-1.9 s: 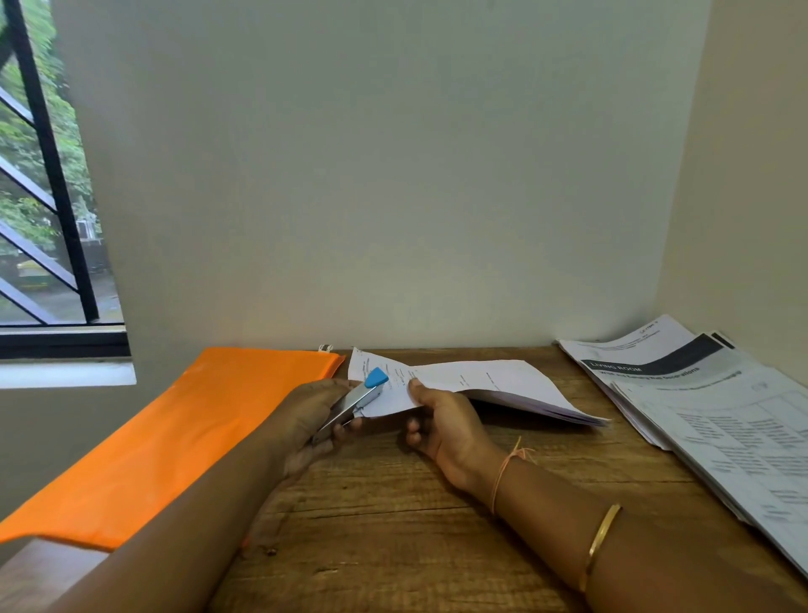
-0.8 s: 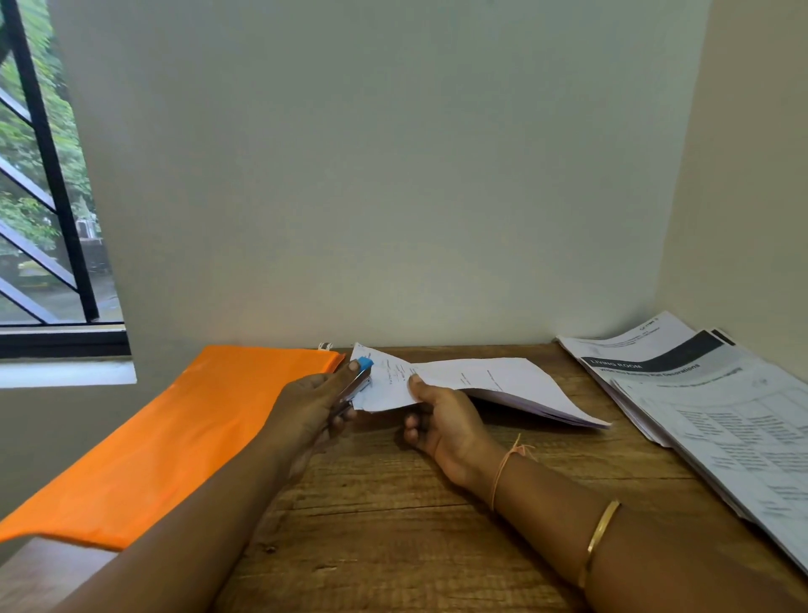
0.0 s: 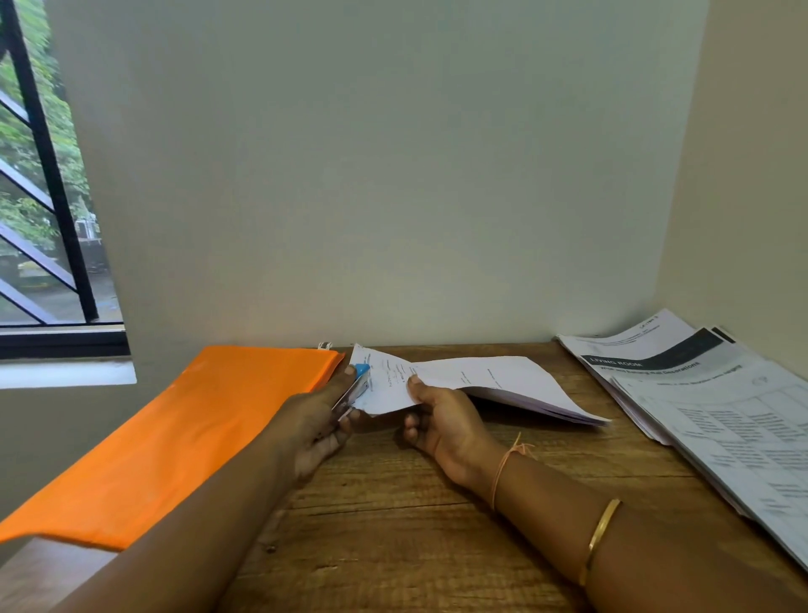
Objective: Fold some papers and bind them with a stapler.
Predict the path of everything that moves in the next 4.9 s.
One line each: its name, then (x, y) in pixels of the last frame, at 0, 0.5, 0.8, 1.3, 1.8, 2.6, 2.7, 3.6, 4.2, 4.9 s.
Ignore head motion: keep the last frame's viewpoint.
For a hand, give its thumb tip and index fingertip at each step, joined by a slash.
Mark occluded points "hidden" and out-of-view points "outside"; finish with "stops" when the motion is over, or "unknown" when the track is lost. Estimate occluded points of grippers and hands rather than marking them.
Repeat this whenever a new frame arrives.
metal stapler with blue tip: (348, 394) (341, 404) (340, 408) (338, 408) (338, 413) (342, 412) (344, 413) (259, 411) (253, 421) (245, 432)
set of white papers with small grid on top page: (475, 379) (475, 378) (475, 379) (474, 379) (473, 378) (472, 379) (472, 380) (474, 380) (474, 380) (426, 395)
left hand: (360, 366)/(365, 389) (363, 370)/(367, 398) (364, 374)/(368, 399) (364, 366)/(371, 395) (366, 370)/(373, 394) (369, 374)/(366, 399) (370, 374)/(367, 398) (252, 382)/(234, 410) (294, 359)/(278, 354) (379, 392)/(355, 386)
right hand: (406, 382)/(395, 383) (405, 383)/(395, 384) (405, 383)/(394, 386) (404, 383)/(395, 385) (403, 383)/(393, 384) (403, 383)/(393, 386) (404, 383)/(393, 386) (405, 382)/(393, 382) (404, 382)/(392, 383) (427, 361)/(430, 383)

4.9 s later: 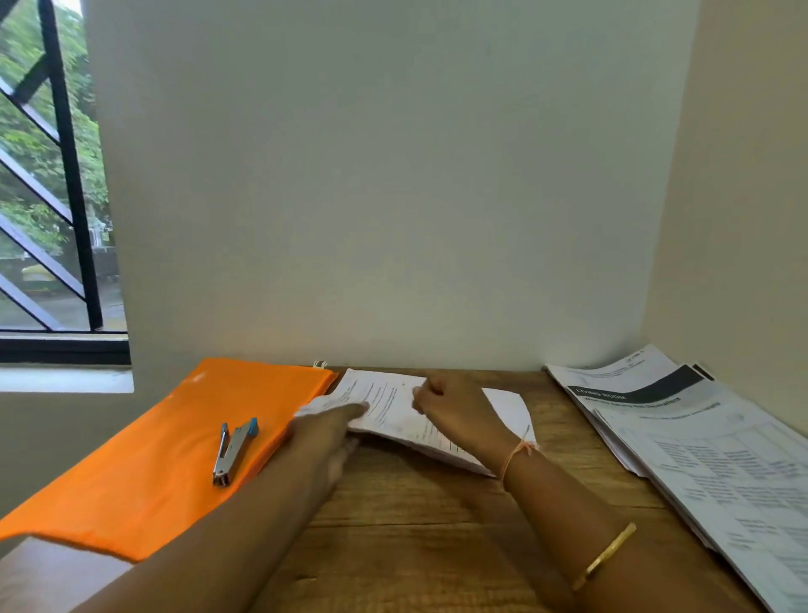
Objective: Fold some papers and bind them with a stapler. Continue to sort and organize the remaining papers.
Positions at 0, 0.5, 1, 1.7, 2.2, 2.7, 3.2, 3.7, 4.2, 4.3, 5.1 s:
set of white papers with small grid on top page: (414, 417) (413, 416) (412, 416) (397, 411) (379, 411) stops
sheet printed with a large table: (722, 480) (722, 480) (722, 480) (722, 480) (722, 480) (722, 480) (722, 480) outside (713, 448) (685, 405) (501, 366)
left hand: (369, 412)/(346, 405) (361, 376)/(341, 348) (425, 497)/(388, 417) (400, 473)/(371, 410) (509, 435)/(490, 390) (621, 432)/(616, 412) (623, 406)/(603, 410) (678, 451)/(633, 405) (618, 372)/(592, 342) (585, 335)/(565, 297) (415, 356)/(406, 318)
right hand: (416, 384)/(418, 406) (462, 408)/(477, 389) (458, 419)/(482, 416) (432, 429)/(448, 419) (567, 416)/(565, 412) (713, 473)/(710, 478) (719, 476)/(708, 468) (722, 481)/(711, 473) (735, 409)/(766, 381) (710, 384)/(748, 349) (575, 386)/(566, 374)

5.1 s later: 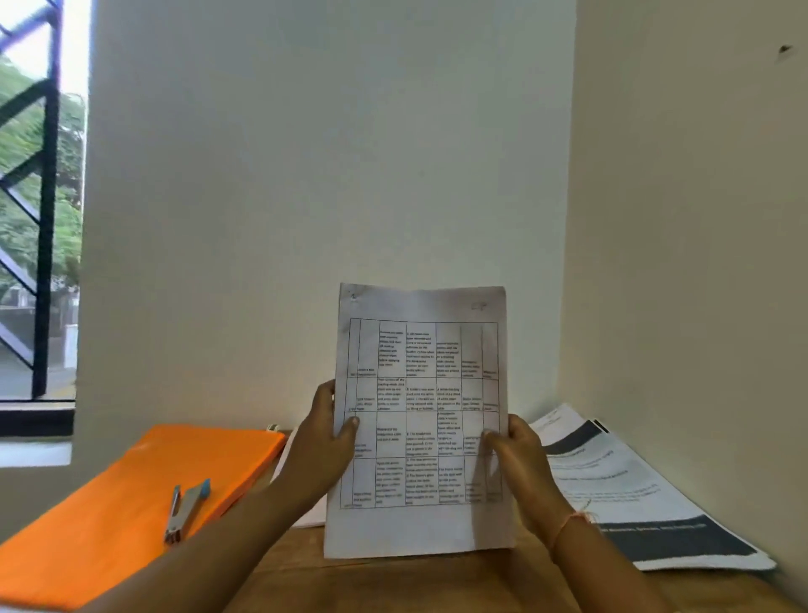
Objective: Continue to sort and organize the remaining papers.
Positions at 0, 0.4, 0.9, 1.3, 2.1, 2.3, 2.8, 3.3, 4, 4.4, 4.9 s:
sheet printed with a large table: (420, 417) (402, 500) (399, 549) (390, 553) (378, 543) (384, 543) (417, 536) (457, 537) (473, 512) stops
text sheet with thin gray header: hidden hidden hidden hidden hidden hidden (283, 540) (316, 518) (327, 509) (327, 515) (323, 526)
left hand: (357, 412)/(351, 381) (340, 447)/(337, 426) (332, 468)/(306, 444) (317, 476)/(311, 459) (314, 471)/(312, 462) (333, 478)/(333, 463) (285, 470)/(310, 446) (281, 462)/(302, 441) (277, 458)/(295, 438) (275, 457)/(293, 440) (280, 456)/(274, 433)
right hand: (486, 436)/(478, 425) (456, 449)/(443, 441) (429, 462)/(424, 461) (432, 470)/(427, 472) (427, 465)/(423, 457) (426, 464)/(417, 459) (467, 471)/(462, 471) (492, 464)/(487, 457) (519, 459)/(512, 461) (522, 455)/(515, 458) (516, 453)/(507, 456)

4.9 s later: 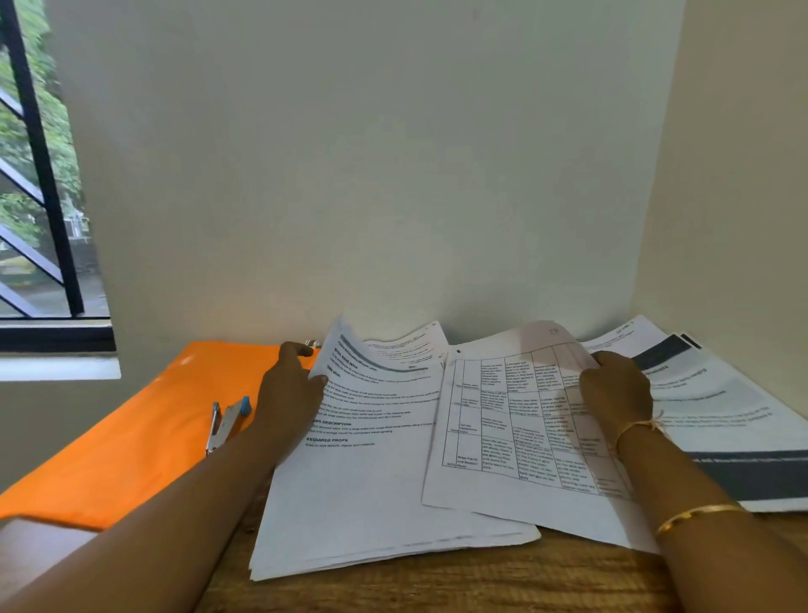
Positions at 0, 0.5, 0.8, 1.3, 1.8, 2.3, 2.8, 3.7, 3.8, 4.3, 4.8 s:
sheet printed with a large table: (530, 430) (528, 418) (521, 419) (515, 421) (541, 397) (532, 393) (553, 473) (492, 314) hidden hidden hidden
text sheet with thin gray header: (372, 445) (365, 432) (368, 436) (351, 407) (343, 381) (365, 393) (419, 423) (537, 374) (540, 374) (564, 347) (564, 341)
sheet with dark bands numbered 2644: hidden (400, 535) (400, 535) (400, 535) (400, 535) (400, 535) (400, 535) (400, 535) (400, 535) (378, 439) (371, 408)
left hand: (320, 373)/(311, 349) (308, 346)/(314, 350) (336, 366)/(329, 359) (295, 331)/(295, 334) (245, 303)/(243, 303) (272, 309)/(272, 309) (331, 345)/(334, 340) (336, 388)/(317, 357) (343, 394)/(313, 360) (325, 382)/(311, 359) (312, 338)/(313, 346)
right hand: (593, 371)/(580, 374) (594, 370)/(586, 363) (586, 376)/(576, 372) (593, 381)/(585, 384) (632, 378)/(610, 371) (602, 380)/(590, 372) (508, 375)/(493, 362) (607, 364)/(591, 359) (613, 365)/(597, 358) (632, 352)/(622, 337) (630, 347)/(623, 333)

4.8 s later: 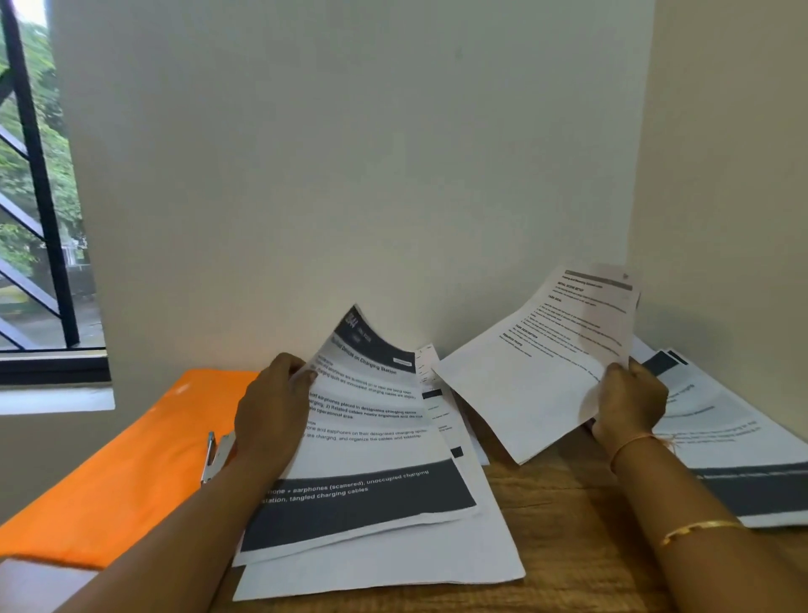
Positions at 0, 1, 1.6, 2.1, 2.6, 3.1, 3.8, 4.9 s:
text sheet with thin gray header: (553, 361) (556, 359) (501, 392) (485, 340) hidden hidden hidden hidden
sheet with dark bands numbered 2644: (362, 436) (361, 407) (379, 410) (396, 412) (410, 427) (538, 372) (557, 358) (511, 477)
sheet titled Preparing Makeup for Going Out: (398, 552) (398, 552) (398, 552) (398, 552) (398, 552) (398, 552) (365, 459) (386, 423)
left hand: (307, 366)/(307, 374) (301, 352)/(298, 355) (305, 357)/(308, 360) (328, 370)/(310, 350) (345, 372)/(315, 345) (339, 429)/(307, 394) (308, 386)/(301, 397) (316, 364)/(306, 356)
right hand: (616, 366)/(609, 353) (612, 362)/(611, 350) (505, 375)/(495, 361) (469, 392)/(451, 383) (475, 404)/(461, 385) (596, 384)/(594, 365) (619, 371)/(619, 358) (465, 395)/(454, 382)

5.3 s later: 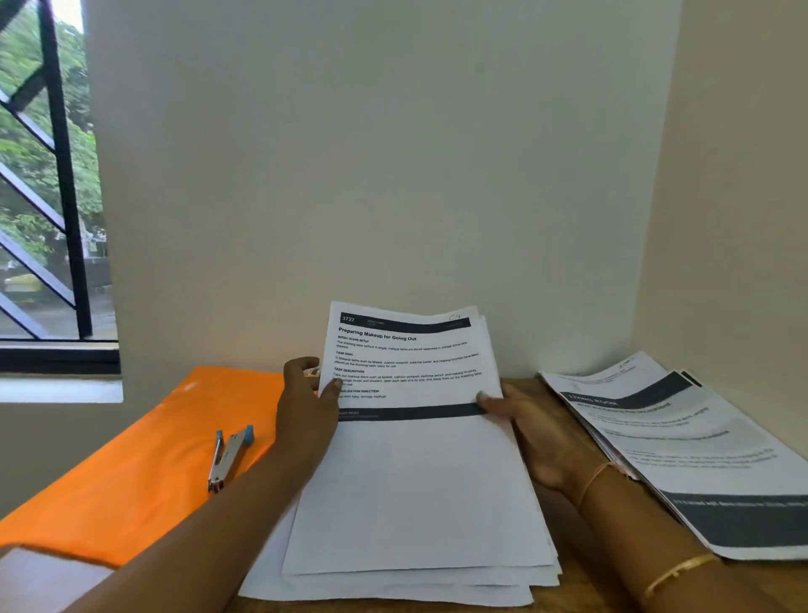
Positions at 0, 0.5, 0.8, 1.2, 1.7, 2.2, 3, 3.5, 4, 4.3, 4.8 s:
sheet titled Preparing Makeup for Going Out: (414, 436) (528, 373) (556, 368) (573, 375) (572, 373) (526, 366) (521, 374) (513, 381) hidden hidden hidden
sheet numbered 3639, Wipe Skincare Bottles: (268, 571) (268, 571) (268, 571) (383, 466) (380, 434) (374, 443) (379, 411) (399, 413) (401, 411) (405, 414) (502, 378)
left hand: (337, 375)/(319, 357) (342, 417)/(314, 390) (340, 442)/(309, 399) (322, 390)/(317, 394) (304, 366)/(303, 370) (302, 363)/(304, 368) (292, 341)/(296, 347) (318, 354)/(320, 360) (323, 358)/(318, 357) (326, 358)/(318, 353) (348, 412)/(323, 392)
right hand: (476, 391)/(454, 386) (576, 394)/(578, 376) (607, 396)/(618, 381) (619, 402)/(633, 380) (618, 403)/(631, 380) (567, 380)/(570, 361) (551, 385)/(548, 366) (491, 391)/(477, 376) (500, 363)/(451, 375) (469, 409)/(455, 391) (554, 393)/(552, 374)

